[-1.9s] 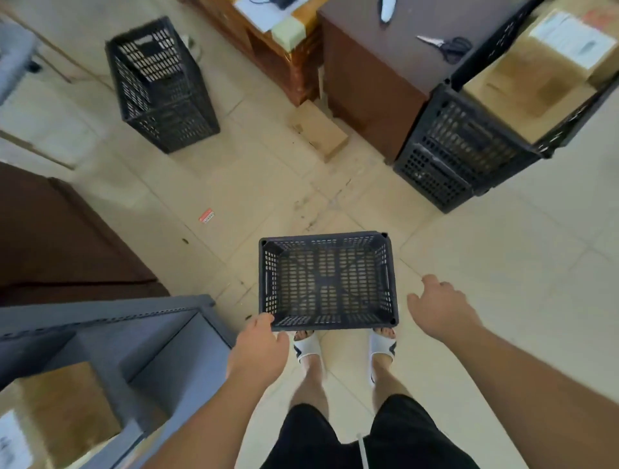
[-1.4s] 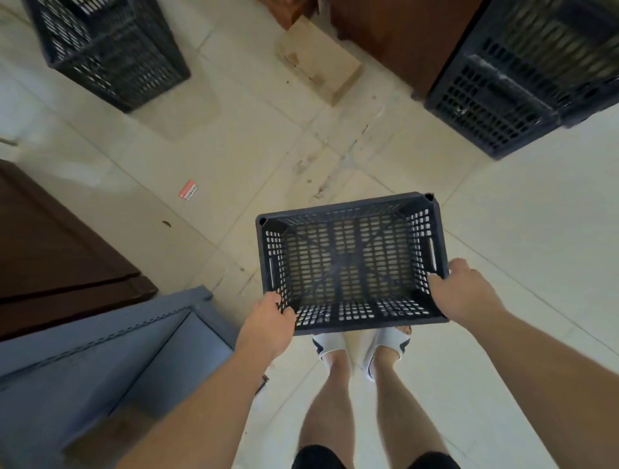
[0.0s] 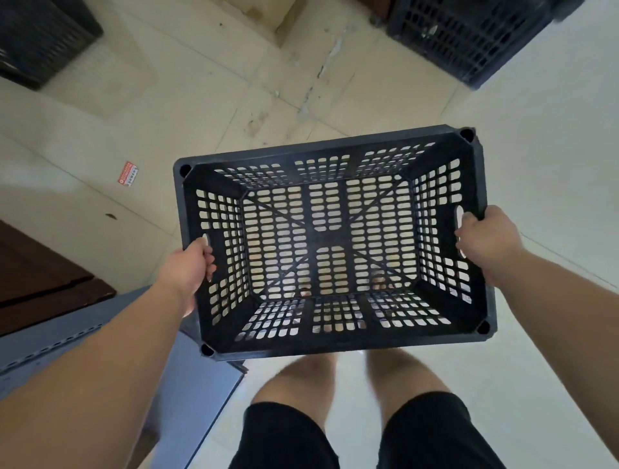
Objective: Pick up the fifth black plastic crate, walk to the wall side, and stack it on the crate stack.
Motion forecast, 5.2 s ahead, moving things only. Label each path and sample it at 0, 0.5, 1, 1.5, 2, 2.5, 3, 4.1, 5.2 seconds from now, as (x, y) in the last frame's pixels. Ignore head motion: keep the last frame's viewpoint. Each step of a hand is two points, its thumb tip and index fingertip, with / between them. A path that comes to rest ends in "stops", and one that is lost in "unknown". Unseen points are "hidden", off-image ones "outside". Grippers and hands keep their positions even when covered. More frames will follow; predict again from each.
black perforated plastic crate: (334, 242) (495, 319) hidden hidden hidden hidden hidden hidden hidden
left hand: (204, 242)/(211, 251) (172, 205)/(187, 239) unknown
right hand: (466, 213)/(466, 223) outside unknown

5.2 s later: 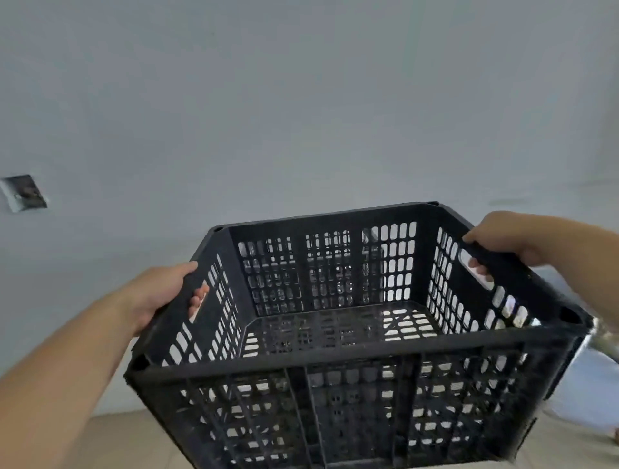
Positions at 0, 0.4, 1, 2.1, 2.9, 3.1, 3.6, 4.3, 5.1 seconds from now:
black perforated plastic crate: (348, 338) (334, 247) (313, 211) (305, 205) (301, 198) (302, 196) stops
left hand: (199, 265)/(209, 289) (195, 184)/(206, 205) unknown
right hand: (470, 241)/(472, 251) (436, 152)/(436, 164) (383, 127)/(382, 141) (363, 151)/(365, 161) (363, 147)/(362, 156) (373, 143)/(369, 152) (375, 188)/(367, 194) (359, 198)/(365, 201) (366, 200)/(367, 206)

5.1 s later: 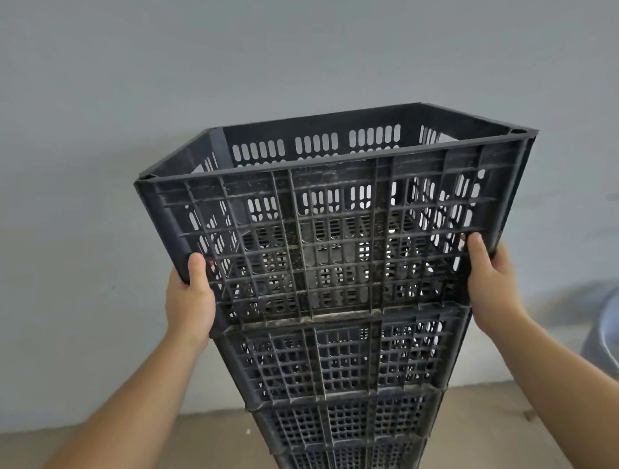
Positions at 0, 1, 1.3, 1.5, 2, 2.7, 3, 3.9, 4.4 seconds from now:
black perforated plastic crate: (337, 218) (333, 224) (336, 226) (342, 224) (339, 221) (340, 216) (348, 214) (322, 195) (317, 185)
left hand: (191, 257)/(198, 260) (190, 251)/(197, 261) (176, 227)/(146, 205) (158, 163)/(129, 121) (314, 119)/(303, 113) (282, 168)/(290, 176) (318, 138)/(310, 157) (236, 130)/(240, 135) (238, 138)/(239, 137)
right hand: (477, 232)/(462, 235) (475, 234)/(466, 247) (509, 198)/(561, 160) (493, 111)/(522, 51) (342, 124)/(330, 113) (357, 154)/(348, 158) (359, 98)/(353, 110) (409, 106)/(419, 103) (407, 127)/(415, 103)

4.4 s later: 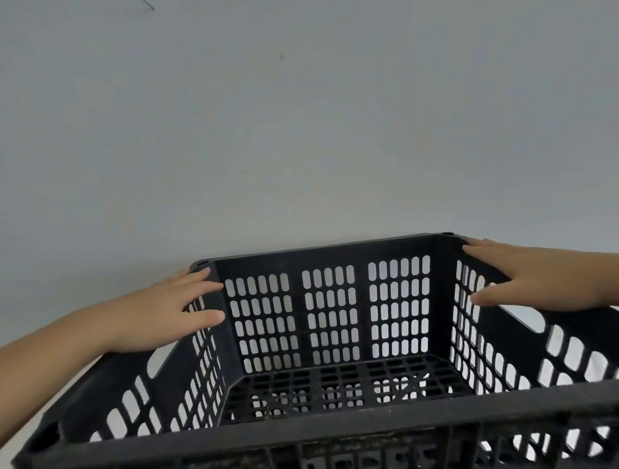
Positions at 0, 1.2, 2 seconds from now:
left hand: (225, 315)/(231, 291) (293, 283)/(301, 238) (303, 273)/(304, 235)
right hand: (467, 305)/(455, 246) (344, 269)/(342, 247) (334, 258)/(345, 236)

